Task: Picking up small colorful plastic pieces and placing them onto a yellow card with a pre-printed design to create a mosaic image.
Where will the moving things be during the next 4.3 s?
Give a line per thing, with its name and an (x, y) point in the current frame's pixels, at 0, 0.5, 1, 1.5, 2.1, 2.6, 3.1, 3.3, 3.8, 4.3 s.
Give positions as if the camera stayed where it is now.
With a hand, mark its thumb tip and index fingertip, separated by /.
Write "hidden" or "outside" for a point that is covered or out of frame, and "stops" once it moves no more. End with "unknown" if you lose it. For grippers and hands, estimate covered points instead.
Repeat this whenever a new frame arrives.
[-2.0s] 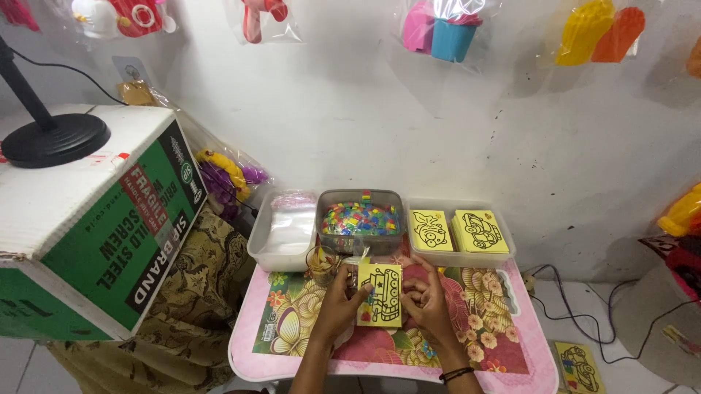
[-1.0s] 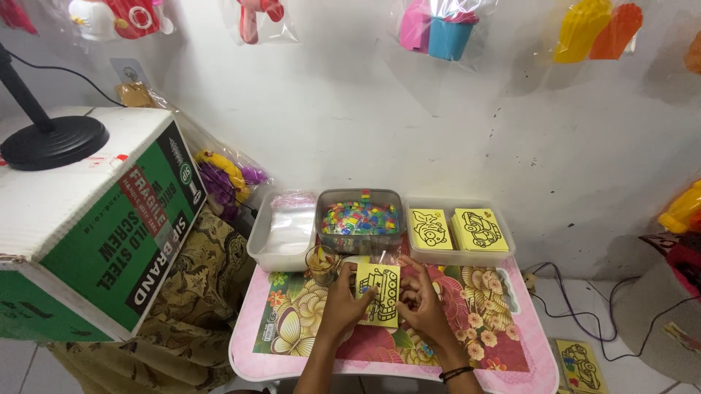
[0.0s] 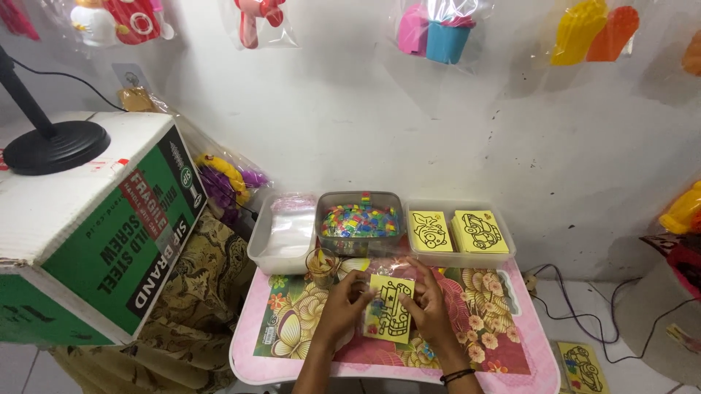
yellow ship card in clear sleeve: (389, 308) (388, 313) (389, 312) (394, 313) (392, 306) (394, 302) (419, 306) (457, 323) outside outside
left hand: (376, 288)/(374, 282) (368, 287)/(367, 268) (367, 282)/(370, 284) (367, 283)/(369, 292) (372, 286)/(368, 300) (372, 286)/(368, 301) (367, 285)/(370, 300) (365, 286)/(365, 302) (364, 285)/(359, 308) (366, 284)/(365, 304)
right hand: (399, 294)/(408, 259) (406, 289)/(402, 280) (407, 288)/(406, 293) (410, 285)/(406, 296) (409, 288)/(410, 271) (412, 286)/(416, 273) (438, 292)/(438, 287) (480, 313)/(479, 304) outside outside

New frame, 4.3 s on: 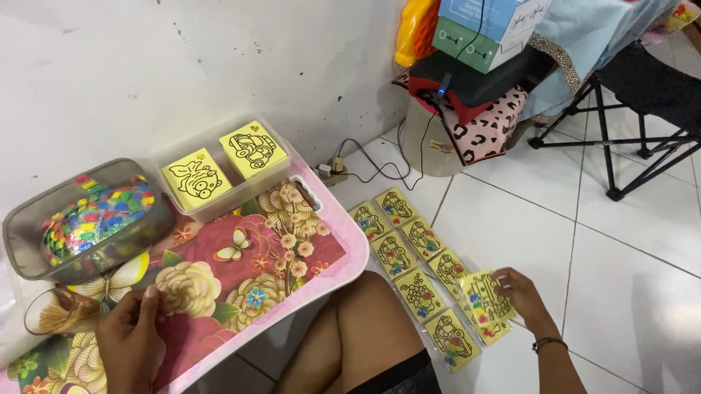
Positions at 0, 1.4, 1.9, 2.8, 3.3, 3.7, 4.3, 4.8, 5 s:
clear plastic sleeve: hidden hidden hidden hidden hidden hidden outside outside (33, 249)
left hand: (151, 287)/(168, 305) (152, 293)/(165, 310) (143, 291)/(162, 307) outside (35, 305)/(21, 314) outside/(15, 320) (2, 326)/(24, 319) outside (49, 251)/(49, 249)
right hand: (492, 285)/(494, 281) (306, 219)/(288, 204) (187, 259)/(184, 254) (202, 251)/(208, 255) (209, 248)/(211, 251) (206, 248)/(209, 253) (206, 246)/(209, 250) (201, 250)/(204, 256) (203, 253)/(202, 254)

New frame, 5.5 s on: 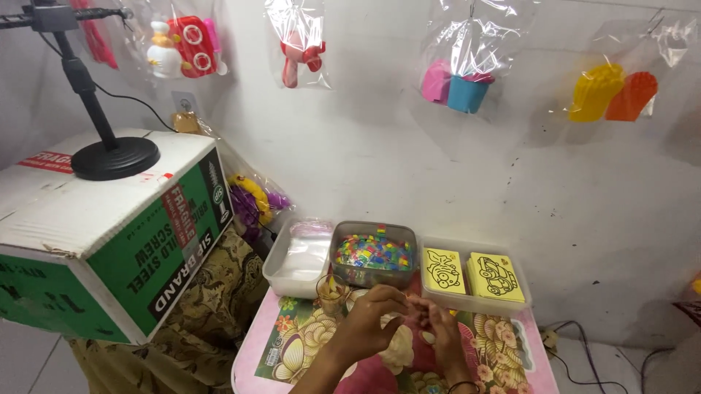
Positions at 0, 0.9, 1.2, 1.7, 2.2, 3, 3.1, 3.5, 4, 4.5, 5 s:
yellow car card: (496, 276) (496, 276) (496, 276) (496, 276) (496, 276) (496, 276) (496, 276) (496, 276) (492, 275) (492, 275) (504, 262)
left hand: (407, 319)/(410, 315) (377, 295)/(382, 296) (386, 300)/(380, 287) (383, 309)/(376, 299) (381, 306)/(378, 294) (389, 310)/(389, 313) (388, 311)/(388, 315) (382, 310)/(382, 312) stops
right hand: (432, 305)/(411, 299) (427, 308)/(426, 310) (425, 308)/(425, 318) (446, 308)/(433, 308) (437, 307)/(419, 313) (428, 310)/(413, 317) (434, 311)/(420, 322) (490, 275)/(486, 282) (481, 284)/(492, 292) (489, 293)/(486, 291) (523, 272)/(516, 266)

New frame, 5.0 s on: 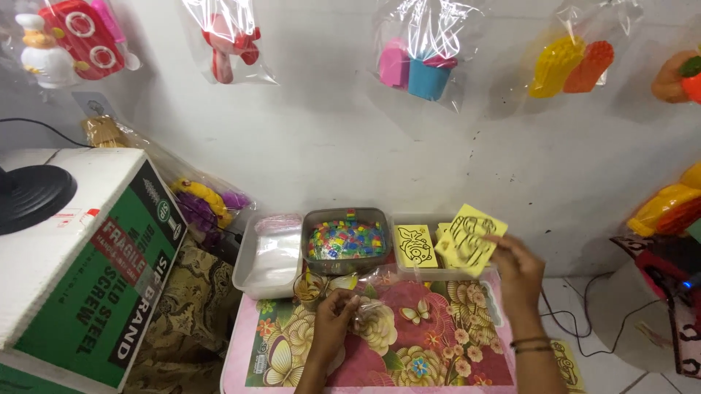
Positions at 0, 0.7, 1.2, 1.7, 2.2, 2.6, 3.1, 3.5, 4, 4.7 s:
yellow car card: (471, 238) (440, 279) (431, 284) (416, 288) (411, 294) (401, 298) (384, 305) (375, 307) (377, 309) (381, 310)
clear plastic sleeve: (379, 292) (378, 290) (380, 293) (386, 293) (388, 295) (392, 298) (393, 305) stops
left hand: (359, 298)/(360, 301) (358, 296)/(359, 300) (358, 294)/(357, 297) (369, 300)/(369, 304) (371, 302)/(370, 303) (369, 302)/(370, 303) (372, 302)/(371, 291) (370, 301)/(371, 295) (366, 298)/(370, 298) (371, 304)/(376, 301)
right hand: (489, 246)/(483, 241) (453, 294)/(462, 280) (448, 298)/(456, 289) (432, 299)/(441, 282) (420, 302)/(434, 294) (426, 302)/(427, 294) (416, 313)/(414, 306) (410, 320)/(409, 309) (412, 314)/(406, 305) (417, 313)/(412, 291)

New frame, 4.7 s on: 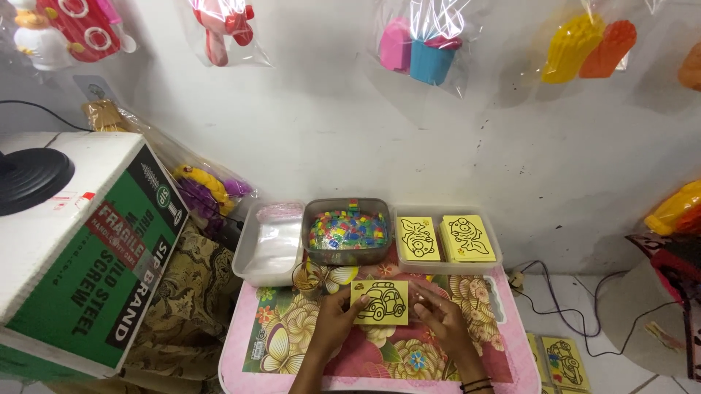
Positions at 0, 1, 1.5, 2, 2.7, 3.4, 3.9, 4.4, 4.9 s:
yellow car card: (379, 302) (370, 304) (360, 312) (359, 306) (361, 306) (359, 312) (360, 313) (361, 315) (368, 321)
clear plastic sleeve: (392, 302) (383, 303) (373, 309) (369, 303) (374, 302) (374, 309) (375, 311) (376, 313) (381, 320)
strip of colorful pieces: hidden hidden hidden hidden (381, 226) (427, 300) (423, 303) (400, 301) (384, 308)
left hand: (369, 296)/(375, 293) (357, 301)/(362, 301) (347, 309)/(351, 303) (348, 302)/(351, 296) (348, 302)/(352, 297) (346, 308)/(351, 304) (346, 310)/(352, 306) (346, 311)/(352, 307) (354, 316)/(360, 308)
right hand: (416, 307)/(412, 284) (438, 294)/(428, 299) (398, 248)/(389, 240) (336, 246)/(348, 239) (380, 236)/(376, 217) (428, 299)/(429, 289) (421, 304)/(421, 281) (389, 304)/(398, 288) (377, 310)/(385, 303)

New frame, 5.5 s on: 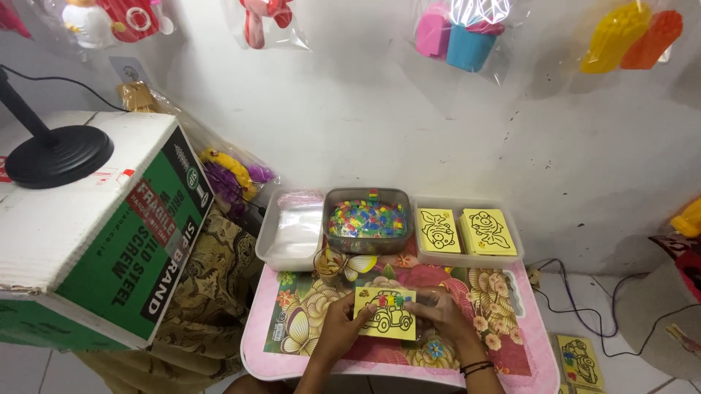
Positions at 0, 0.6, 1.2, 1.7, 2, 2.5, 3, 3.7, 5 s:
clear plastic sleeve: (399, 313) (404, 318) (409, 316) (408, 316) (406, 317) (399, 314) (393, 302) (381, 312) (389, 303)
strip of colorful pieces: (395, 301) (388, 300) (387, 298) (387, 295) (386, 297) (379, 296) (370, 289) hidden (371, 288)
left hand: (376, 305)/(379, 300) (376, 305)/(382, 308) (379, 302)/(386, 308) (379, 299)/(386, 305) (378, 300)/(368, 317) (369, 299)/(374, 311) (360, 296)/(368, 297) (357, 291)/(364, 302) (360, 291)/(360, 305)
right hand: (405, 306)/(402, 298) (403, 305)/(399, 307) (402, 301)/(408, 301) (401, 300)/(407, 302) (400, 302)/(404, 303) (419, 294)/(415, 300) (453, 281)/(453, 278) (352, 278)/(343, 274) (365, 265)/(362, 268)

